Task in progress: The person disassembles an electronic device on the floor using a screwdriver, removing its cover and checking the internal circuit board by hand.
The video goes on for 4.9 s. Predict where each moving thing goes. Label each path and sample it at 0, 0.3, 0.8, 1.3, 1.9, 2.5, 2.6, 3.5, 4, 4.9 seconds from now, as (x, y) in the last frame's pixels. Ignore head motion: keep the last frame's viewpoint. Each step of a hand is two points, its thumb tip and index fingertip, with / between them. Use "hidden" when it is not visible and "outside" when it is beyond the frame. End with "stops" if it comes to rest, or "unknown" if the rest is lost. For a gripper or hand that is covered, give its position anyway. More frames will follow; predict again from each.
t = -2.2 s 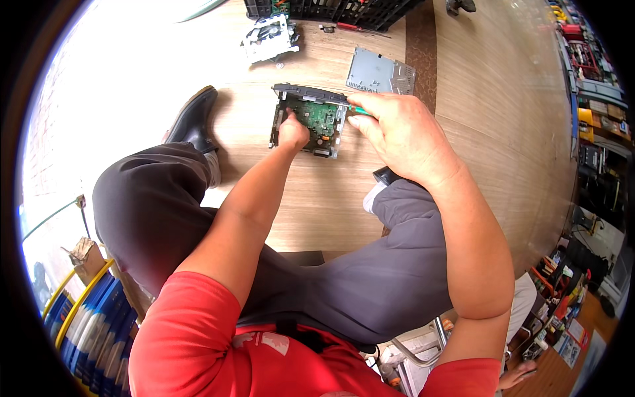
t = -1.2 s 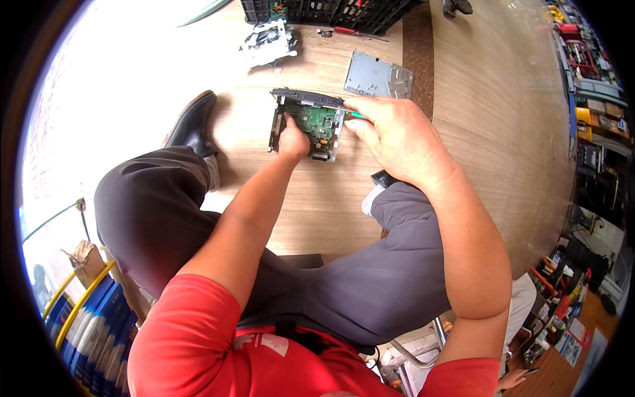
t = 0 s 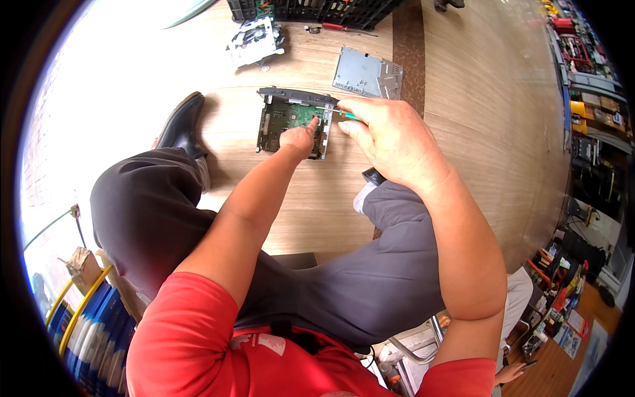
left hand: (311, 140)/(314, 119) (311, 140)/(314, 119) (307, 134)/(316, 113) (307, 132)/(316, 113) (307, 132)/(316, 112) (308, 131)/(317, 112) (308, 131)/(317, 113) (305, 136)/(303, 133) (307, 138)/(312, 122) (311, 140)/(315, 120)
right hand: (345, 123)/(350, 115) (345, 124)/(345, 111) (346, 124)/(350, 115) (346, 124)/(351, 118) (347, 124)/(353, 120) (349, 125)/(345, 109) (349, 126)/(348, 113) (339, 124)/(340, 109) (340, 123)/(338, 104) (347, 126)/(344, 110)

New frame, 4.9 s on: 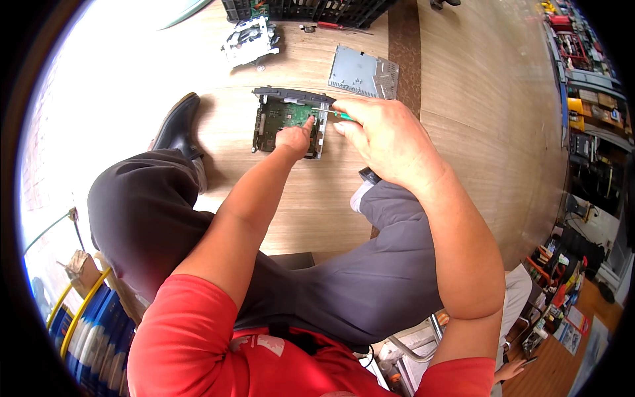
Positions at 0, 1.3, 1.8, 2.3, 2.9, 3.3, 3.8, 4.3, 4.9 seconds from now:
green-handled screwdriver: (343, 116) (341, 115) (342, 118) (337, 108) (346, 106) (338, 104) (340, 107) (334, 110) (344, 114)
left hand: (307, 139)/(310, 118) (307, 135)/(312, 129) (306, 139)/(312, 126) (293, 139)/(297, 136) (288, 147)/(298, 134) (284, 151)/(287, 142) (292, 139)/(289, 136) stops
right hand: (342, 125)/(338, 109) (339, 126)/(338, 107) (341, 127)/(340, 108) (336, 118)/(340, 112) (345, 118)/(352, 114) (349, 117)/(349, 113) (344, 120)/(354, 120) stops

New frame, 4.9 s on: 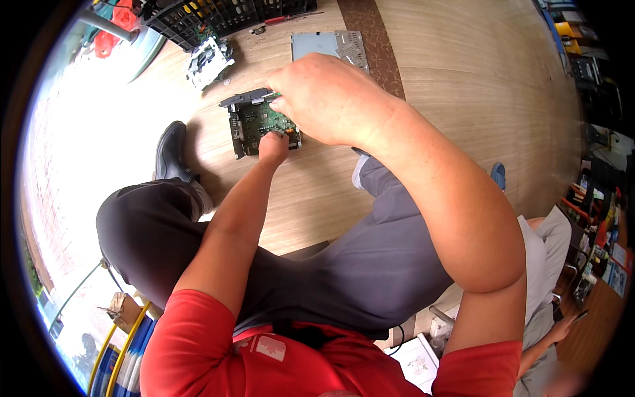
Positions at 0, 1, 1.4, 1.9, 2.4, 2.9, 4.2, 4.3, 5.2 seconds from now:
green-handled screwdriver: (275, 95) (274, 97) (270, 98) (266, 98) (269, 98) (281, 94) (286, 100) (283, 100) (300, 112)
left hand: (285, 135)/(280, 139) (289, 134)/(283, 135) (289, 136)/(285, 136) (283, 133)/(283, 133) (282, 133)/(282, 132) (279, 130)/(278, 127) (286, 140)/(289, 143) (286, 142)/(289, 145) (301, 150)/(281, 145)
right hand: (279, 106)/(289, 99) (279, 109)/(292, 104) (277, 111)/(290, 104) (275, 110)/(288, 105) (277, 111)/(290, 105) (278, 105)/(289, 97) (281, 110)/(282, 99) (279, 111)/(280, 100) (297, 119)/(296, 108)

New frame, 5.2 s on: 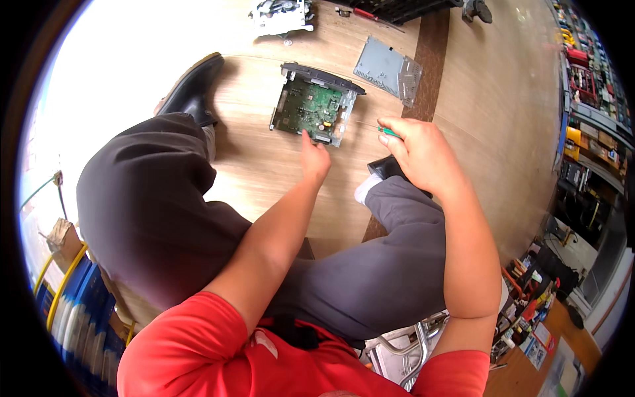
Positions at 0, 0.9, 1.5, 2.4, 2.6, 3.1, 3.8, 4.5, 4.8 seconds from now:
green-handled screwdriver: (387, 131) (313, 190) (293, 243) (299, 225) (302, 224) (307, 222) (302, 237) stops
right hand: (384, 137)/(383, 125) (334, 222)/(310, 192) (313, 268)/(279, 238) (321, 254)/(292, 218) (318, 257)/(295, 216) (315, 261)/(295, 216) (326, 264)/(296, 230) stops

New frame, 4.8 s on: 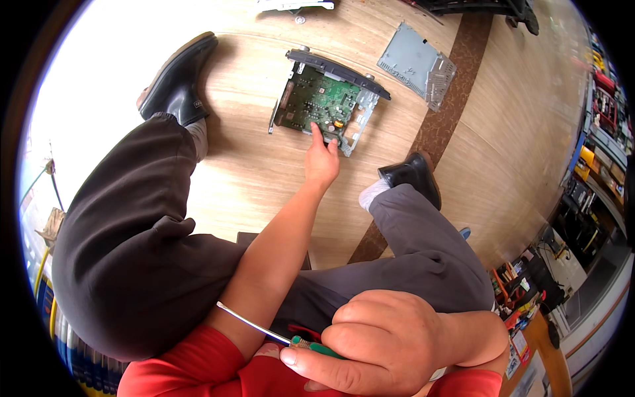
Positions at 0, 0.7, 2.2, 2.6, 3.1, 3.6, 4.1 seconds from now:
green-handled screwdriver: (298, 343) (297, 342) (309, 338) (309, 336) (310, 335) (314, 333) (320, 334)
right hand: (316, 370)/(293, 360) (316, 372)/(292, 360) (320, 369)/(302, 355) (323, 365)/(299, 350) (321, 365)/(306, 350) (323, 356)/(313, 349) (328, 359)/(318, 352)

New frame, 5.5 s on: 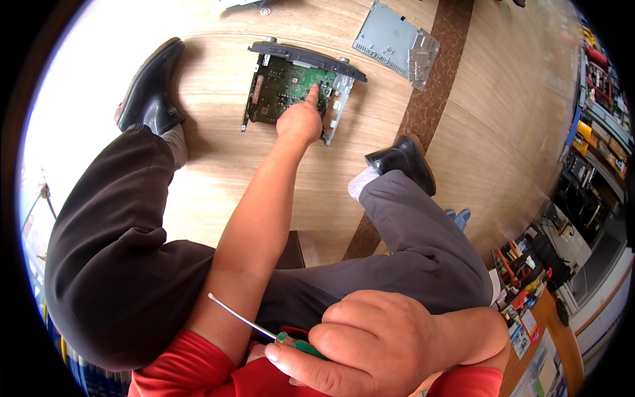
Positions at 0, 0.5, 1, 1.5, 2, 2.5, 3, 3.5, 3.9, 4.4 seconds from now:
right hand: (301, 358)/(277, 355) (301, 357)/(280, 354) (301, 364)/(278, 356) (301, 361)/(275, 351) (305, 355)/(283, 350) (303, 361)/(283, 356) (309, 354)/(287, 350) (308, 354)/(288, 349) (311, 350)/(289, 348) (314, 349)/(291, 347)

